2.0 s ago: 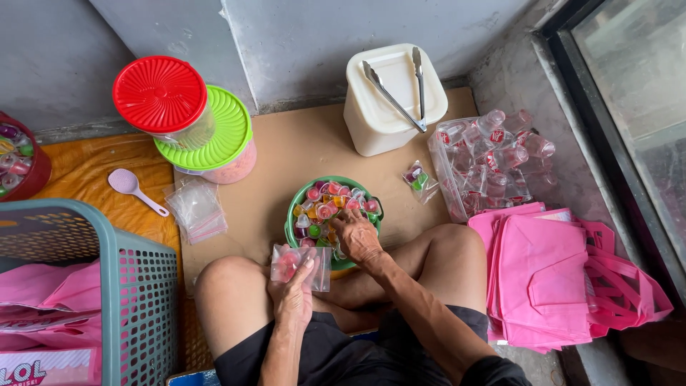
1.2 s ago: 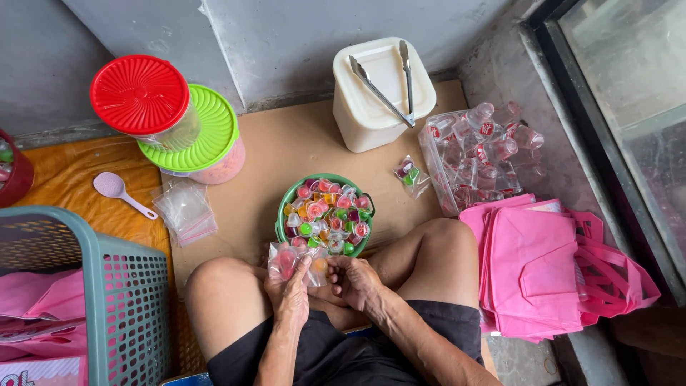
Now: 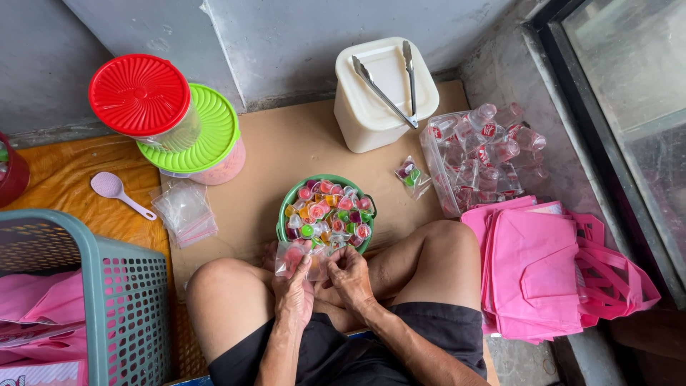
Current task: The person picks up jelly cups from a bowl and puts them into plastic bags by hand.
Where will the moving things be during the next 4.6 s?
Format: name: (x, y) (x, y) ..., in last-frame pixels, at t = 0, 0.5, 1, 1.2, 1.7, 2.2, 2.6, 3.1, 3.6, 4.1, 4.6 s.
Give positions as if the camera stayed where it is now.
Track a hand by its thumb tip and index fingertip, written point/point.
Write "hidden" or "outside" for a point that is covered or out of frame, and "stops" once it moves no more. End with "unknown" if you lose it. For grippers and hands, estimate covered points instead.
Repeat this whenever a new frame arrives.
clear plastic bag: (305, 261) (297, 261) (295, 258) (302, 262) (312, 263) (319, 266) (326, 267) (328, 269) (343, 286) stops
orange jelly cup: hidden (337, 196) (332, 251) (321, 269) (324, 271) (331, 279) (336, 280) (336, 276) (345, 285) (352, 295) (349, 292)
left hand: (309, 258)/(296, 241) (307, 259)/(295, 242) (307, 257)/(290, 241) (317, 262)/(298, 242) (320, 266)/(310, 238) (326, 271)/(272, 251) (326, 273)/(317, 254) (325, 270)/(320, 262) (339, 287)/(334, 260) (344, 284)/(343, 271) (338, 275)/(341, 274)
right hand: (327, 259)/(331, 263) (339, 201)/(335, 193) (342, 250)/(344, 253) (329, 266)/(335, 272) (335, 269)/(333, 273) (337, 276)/(339, 281) (343, 273)/(345, 274) (352, 274)/(337, 264) (358, 272)/(360, 275) (359, 271)/(367, 260) (360, 267)/(368, 258)

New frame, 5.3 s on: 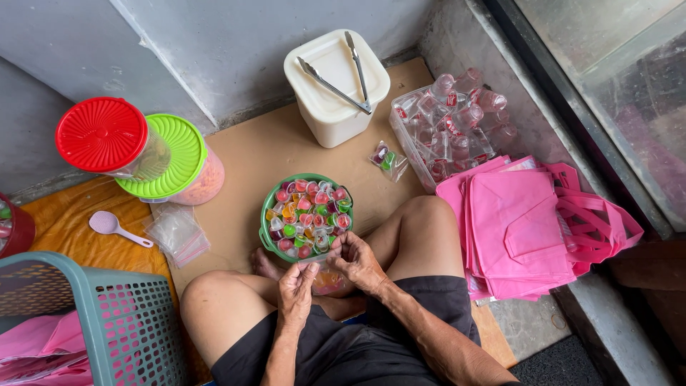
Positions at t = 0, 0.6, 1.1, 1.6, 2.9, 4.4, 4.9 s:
clear plastic bag: (327, 277) (330, 279) (331, 281) (332, 281) (332, 276) (358, 226) (390, 157)
orange jelly cup: (328, 279) (332, 282) (331, 285) (332, 285) (333, 279) (358, 225) (390, 153)
left hand: (314, 265)/(320, 267) (321, 269)/(326, 268) (321, 270)/(324, 271) (316, 269)/(320, 275) (311, 272)/(304, 272) (267, 264)/(261, 264) (211, 310)/(198, 313)
right hand: (328, 258)/(333, 250) (331, 260)/(334, 251) (329, 266)/(336, 252) (336, 259)/(339, 254) (335, 261)/(341, 252) (364, 208)/(371, 220) (405, 174)/(403, 169)

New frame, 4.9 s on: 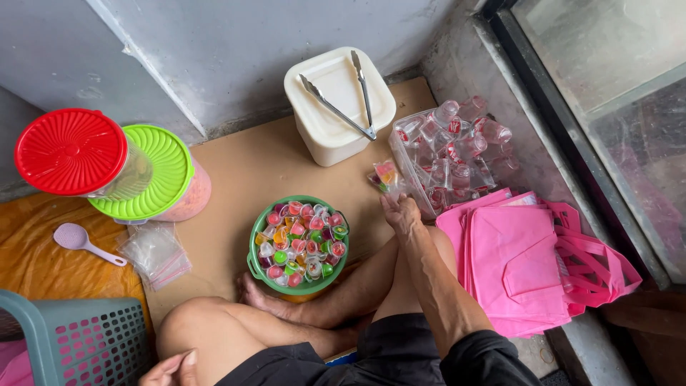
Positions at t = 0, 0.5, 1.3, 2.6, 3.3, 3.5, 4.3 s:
clear plastic bag: hidden hidden hidden (292, 307) (307, 310) (306, 308) (250, 308)
left hand: (192, 353)/(177, 356) (156, 374)/(162, 371) (172, 355)/(171, 354) (300, 322)/(296, 317) (294, 337)/(297, 327) (306, 331)/(300, 326) (241, 297)/(261, 284)
right hand: (404, 198)/(401, 193) (349, 218)/(351, 215) (319, 276)/(324, 270) (310, 319)/(319, 319) (326, 325)/(327, 315) (321, 312)/(325, 315) (295, 255)/(298, 241)

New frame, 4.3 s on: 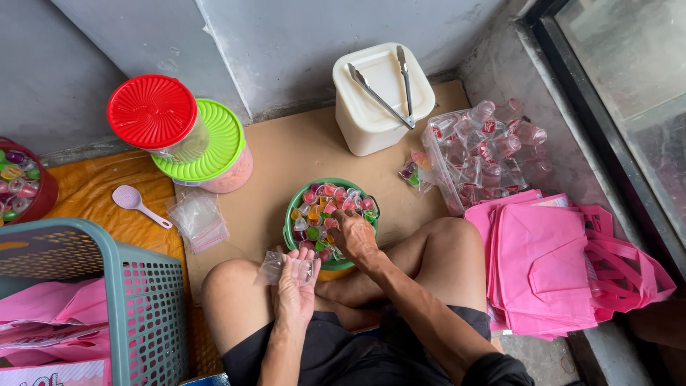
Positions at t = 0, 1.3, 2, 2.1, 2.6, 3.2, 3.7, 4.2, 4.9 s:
clear plastic bag: (287, 269) (293, 259) (298, 257) (301, 258) (310, 263) (322, 266) (327, 268) (319, 262) (321, 262)
pink jelly cup: hidden hidden (322, 264) (322, 259) (325, 260) (330, 264) (330, 261) (320, 254) (311, 250)
left hand: (281, 257)/(297, 250) (298, 249)/(307, 244) (304, 250)/(313, 240) (309, 252)/(316, 238) (315, 256)/(327, 240) (336, 272)/(327, 241) (340, 272)/(335, 247) (324, 263)/(320, 245) (316, 261)/(318, 239)
right hand: (330, 229)/(333, 216) (345, 232)/(339, 223) (331, 263)/(334, 266) (334, 258)/(333, 262) (335, 260)/(336, 263) (346, 260)/(344, 264) (342, 263)/(352, 263) (352, 270)/(352, 272) (350, 278)/(347, 289)

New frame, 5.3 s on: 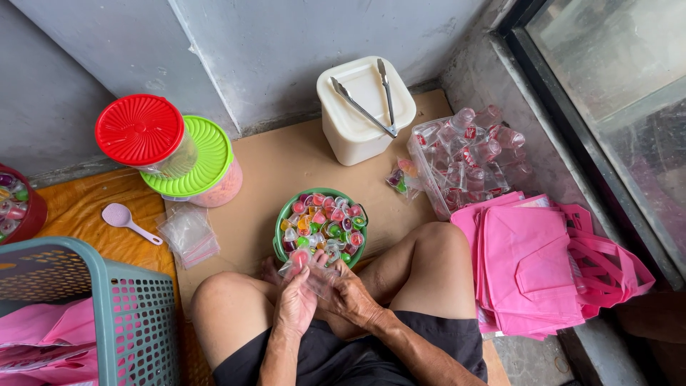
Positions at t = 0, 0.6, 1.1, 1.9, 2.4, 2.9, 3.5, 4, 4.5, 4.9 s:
clear plastic bag: (310, 271) (293, 270) (289, 270) (291, 271) (292, 272) (283, 273) (288, 269) (297, 269) (301, 269) (312, 265)
pink jelly cup: (300, 257) (280, 258) (275, 261) (280, 263) (281, 263) (267, 262) (274, 261) (280, 259) (287, 257) (295, 259)
green jelly cup: hidden hidden hidden (325, 269) (303, 280) (295, 277) (301, 268) (300, 270) (305, 265) (311, 261)
green jelly cup: hidden hidden hidden hidden hidden hidden (333, 256) (313, 276) (309, 279) (322, 274)
left hand: (309, 269)/(309, 251) (298, 270)/(286, 248) (291, 267)/(283, 251) (298, 263)/(290, 257) (299, 265)/(268, 257) (289, 277)/(276, 254) (300, 279)/(281, 252) (307, 278)/(284, 248) (304, 272)/(299, 248) (311, 268)/(270, 256)
right hand: (311, 294)/(311, 263) (358, 249)/(360, 234) (337, 267)/(345, 250) (323, 278)/(327, 273) (313, 284)/(313, 283) (301, 244)/(302, 230) (334, 263)/(336, 248) (317, 281)/(317, 272) (319, 281)/(321, 282) (339, 275)/(332, 274)

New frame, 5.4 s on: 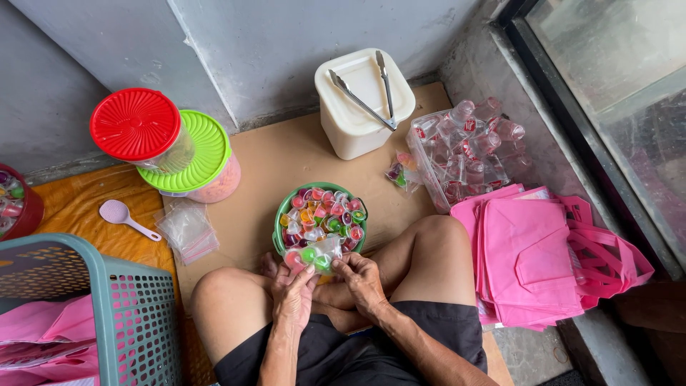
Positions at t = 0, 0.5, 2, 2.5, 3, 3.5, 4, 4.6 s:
clear plastic bag: (313, 257) (338, 282) (338, 273) (337, 275) (341, 279) (338, 277) (346, 276) (348, 283)
pink jelly cup: (293, 258) (343, 295) hidden hidden hidden hidden hidden hidden
green jelly cup: (308, 255) (332, 286) hidden hidden hidden hidden hidden hidden
green jelly cup: (320, 263) (342, 277) (342, 278) (342, 280) (343, 282) (342, 283) (349, 280) (350, 287)
left hand: (312, 267)/(300, 251) (333, 271)/(334, 283) (338, 272)/(323, 252) (330, 271)/(320, 258) (333, 273)/(322, 256) (338, 276)/(325, 255) (331, 276)/(319, 261) (333, 281)/(322, 273)
right hand: (333, 261)/(334, 268) (348, 261)/(345, 264) (344, 262)/(350, 256) (346, 264)/(353, 255) (346, 265)/(352, 260) (342, 269)/(351, 260) (349, 265)/(363, 258) (349, 280)/(349, 263)

